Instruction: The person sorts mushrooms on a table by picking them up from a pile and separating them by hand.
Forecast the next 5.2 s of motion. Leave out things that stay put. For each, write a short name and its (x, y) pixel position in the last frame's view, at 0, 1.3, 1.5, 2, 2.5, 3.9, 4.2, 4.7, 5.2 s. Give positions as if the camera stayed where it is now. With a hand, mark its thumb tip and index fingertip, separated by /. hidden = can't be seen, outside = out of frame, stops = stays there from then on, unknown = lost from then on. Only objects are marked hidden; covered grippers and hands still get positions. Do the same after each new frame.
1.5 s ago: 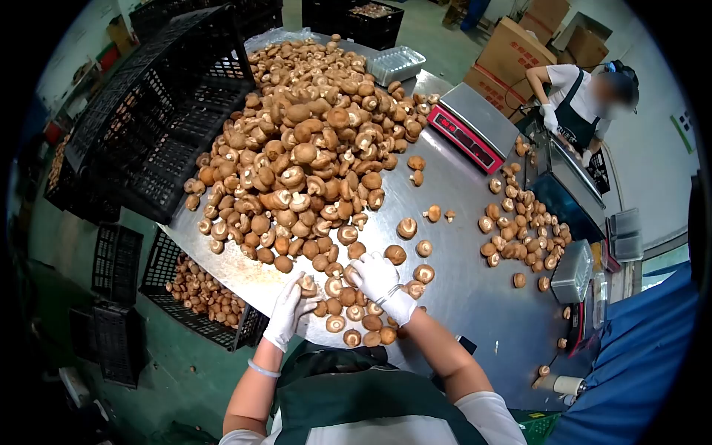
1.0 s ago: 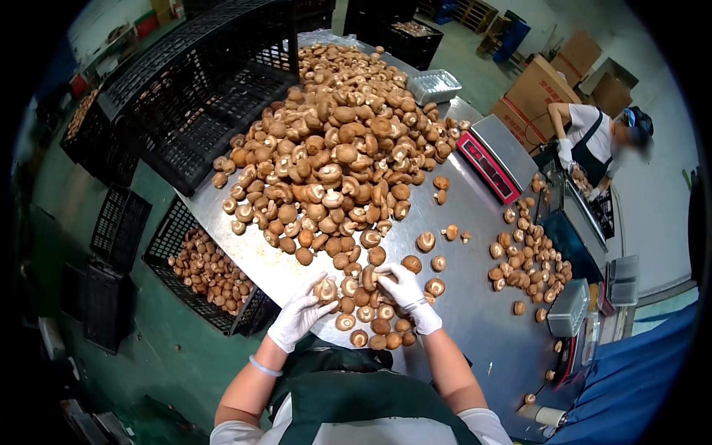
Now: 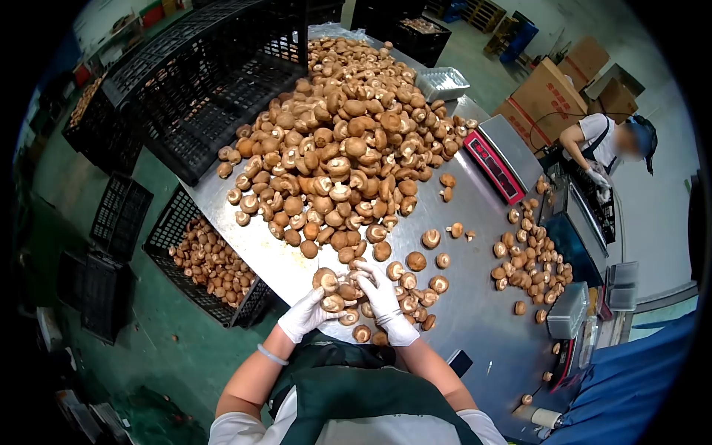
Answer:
left hand: (320, 285)/(341, 276) (222, 313)/(223, 304) (217, 343)/(219, 336) (230, 336)/(235, 328) (234, 346)/(239, 338) (293, 312)/(290, 297) (348, 341)/(359, 313) (339, 325)/(336, 287) (351, 335)/(360, 295)
right hand: (359, 276)/(355, 264) (335, 288)/(334, 274) (319, 283)/(308, 283) (315, 287)/(307, 286) (320, 293)/(315, 292) (443, 335)/(453, 318) (380, 358)/(394, 328) (397, 325)/(422, 292) (384, 331)/(399, 290)

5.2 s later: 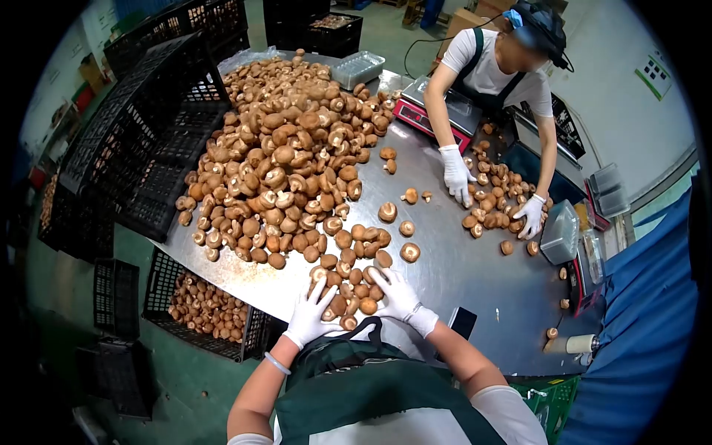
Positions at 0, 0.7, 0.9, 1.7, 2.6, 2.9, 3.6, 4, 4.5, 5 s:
handful of brown mushrooms: (352, 298) (344, 283) (341, 283) hidden hidden hidden hidden hidden hidden hidden
small brown mushroom: hidden hidden hidden (330, 293) (291, 285) hidden hidden hidden hidden hidden
brown mushroom with white stem: hidden hidden hidden hidden (379, 269) (379, 269) (412, 273) hidden hidden hidden
left hand: (342, 327)/(334, 287) (345, 290)/(332, 268) (340, 284)/(336, 275) (199, 311)/(187, 304) (294, 294)/(289, 278) (236, 304)/(222, 292) (349, 295)/(334, 263) (359, 303)/(352, 262) (380, 294)/(380, 264) (384, 281)/(378, 248)
right hand: (372, 314)/(370, 270) (353, 305)/(352, 262) (341, 308)/(345, 267) (290, 250)/(286, 216) (373, 304)/(374, 289) (358, 318)/(354, 296) (422, 251)/(403, 251) (441, 232)/(438, 227) (391, 267)/(395, 251) (415, 250)/(388, 245)

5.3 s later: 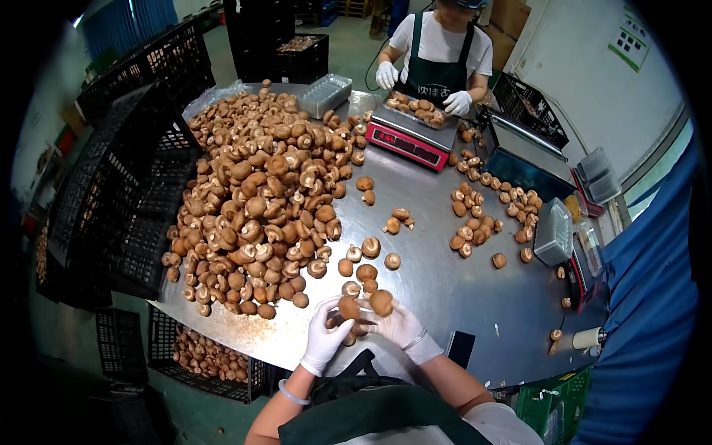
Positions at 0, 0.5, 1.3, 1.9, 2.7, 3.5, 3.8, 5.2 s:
large round brown mushroom: (382, 301) (434, 252) hidden hidden hidden hidden hidden hidden
round brown mushroom: (349, 308) (327, 319) hidden hidden hidden hidden hidden hidden
small handful of brown mushrooms: (356, 310) (351, 318) (352, 303) (327, 310) hidden hidden hidden hidden
cluster of brown mushrooms: hidden hidden hidden hidden (252, 270) (264, 239) (282, 255) (297, 290)
left hand: (355, 325)/(343, 302) (319, 334)/(307, 314) (362, 334)/(356, 309) (346, 326)/(322, 295) (191, 352)/(179, 349) (254, 230)/(238, 216) (281, 252)/(263, 232) (271, 319)/(257, 305)
right hand: (392, 297)/(365, 293) (451, 244)/(438, 247) (351, 287)/(357, 274) (341, 284)/(324, 289) (277, 341)/(272, 324) (258, 232)/(254, 211) (281, 245)/(275, 223) (336, 310)/(326, 294)

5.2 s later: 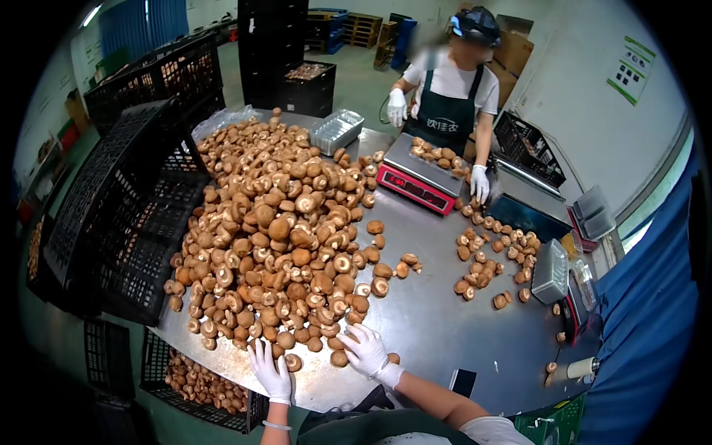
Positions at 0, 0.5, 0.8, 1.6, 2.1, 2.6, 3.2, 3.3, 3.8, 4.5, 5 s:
brown mushroom with short stem: hidden hidden hidden hidden hidden (357, 323) (398, 341) (407, 337) hidden hidden hidden
pair of large brown mushrooms: hidden hidden hidden hidden hidden hidden hidden hidden hidden (343, 285) (357, 324)
left hand: (282, 358)/(268, 344) (281, 358)/(269, 345) (281, 357)/(267, 345) (278, 358)/(266, 346) (279, 358)/(268, 346) (286, 360)/(277, 345) (284, 360)/(277, 344) (284, 359)/(277, 344) (282, 359)/(276, 344) (295, 322)/(289, 304) (325, 326)/(336, 317)
right hand: (347, 351)/(339, 336) (347, 351)/(339, 334) (347, 351)/(339, 333) (348, 349)/(341, 333) (349, 349)/(342, 334) (346, 354)/(343, 338) (389, 345)/(390, 336) (409, 321)/(403, 320) (376, 277)/(374, 262) (345, 291)/(352, 277) (361, 334)/(357, 313)

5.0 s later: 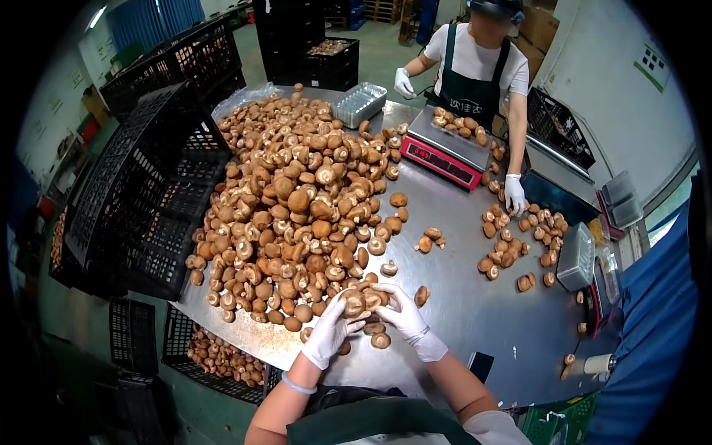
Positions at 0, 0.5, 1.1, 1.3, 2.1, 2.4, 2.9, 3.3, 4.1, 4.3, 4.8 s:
pair of large brown mushrooms: (374, 298) (355, 324) (355, 325) (467, 270) hidden hidden hidden hidden hidden hidden hidden
brown mushroom with white stem: (352, 303) (313, 337) (306, 341) (306, 341) hidden hidden hidden hidden hidden hidden hidden
left hand: (341, 299)/(353, 291) (294, 335)/(318, 328) (319, 367)/(342, 360) (311, 357)/(316, 349) (327, 325)/(323, 306) stops
right hand: (377, 309)/(375, 287) (365, 308)/(346, 298) (346, 344)/(340, 330) (485, 264)/(465, 260) (333, 272)/(335, 257) (335, 278)/(338, 266) stops

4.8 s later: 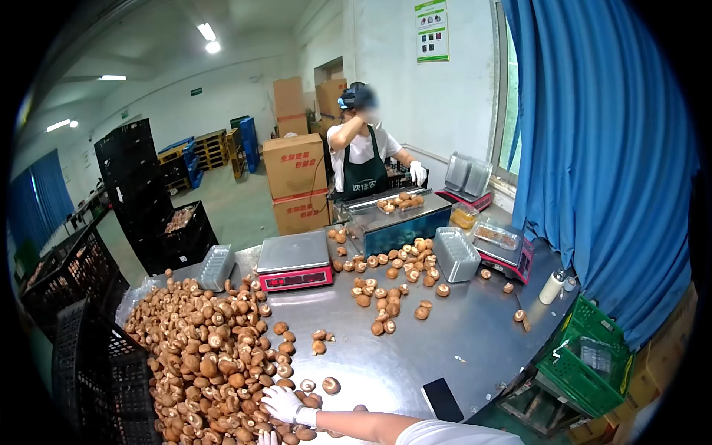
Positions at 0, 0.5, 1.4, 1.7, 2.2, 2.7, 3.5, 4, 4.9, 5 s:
right hand: (267, 408)/(263, 400) (267, 408)/(263, 400) (267, 407)/(264, 399) (268, 408)/(264, 400) (267, 408)/(263, 400) (272, 407)/(273, 403) (300, 410)/(295, 400) stops

